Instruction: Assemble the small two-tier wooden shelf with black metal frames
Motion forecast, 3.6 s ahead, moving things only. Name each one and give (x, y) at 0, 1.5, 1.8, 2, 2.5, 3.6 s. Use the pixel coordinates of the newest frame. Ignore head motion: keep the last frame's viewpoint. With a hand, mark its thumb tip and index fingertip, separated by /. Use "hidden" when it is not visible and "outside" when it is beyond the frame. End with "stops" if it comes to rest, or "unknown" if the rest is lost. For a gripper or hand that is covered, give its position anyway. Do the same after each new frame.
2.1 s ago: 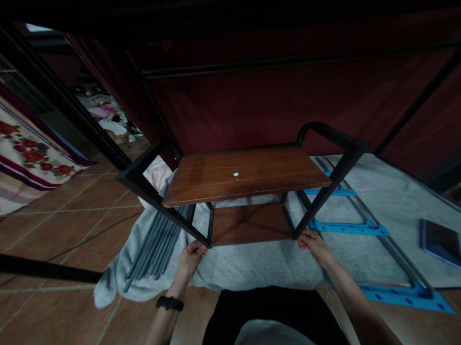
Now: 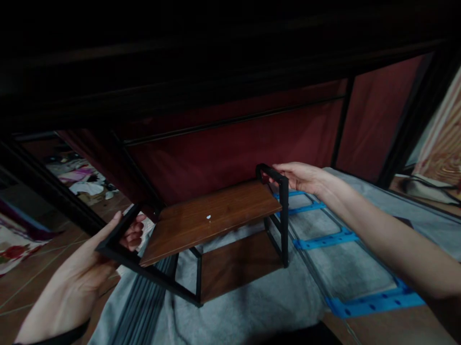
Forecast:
two-tier wooden shelf with black metal frames: (218, 236) hidden hidden outside outside outside
left hand: (124, 220)/(137, 217) outside outside outside outside (447, 330)/(436, 329)

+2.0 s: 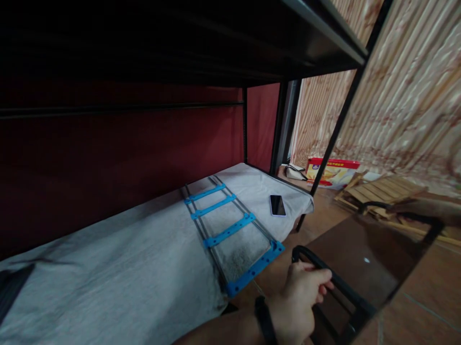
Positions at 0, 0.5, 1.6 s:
two-tier wooden shelf with black metal frames: (362, 270) (309, 261) (301, 247)
left hand: (329, 276)/(327, 277) (292, 280)/(290, 283) (293, 266)/(289, 269)

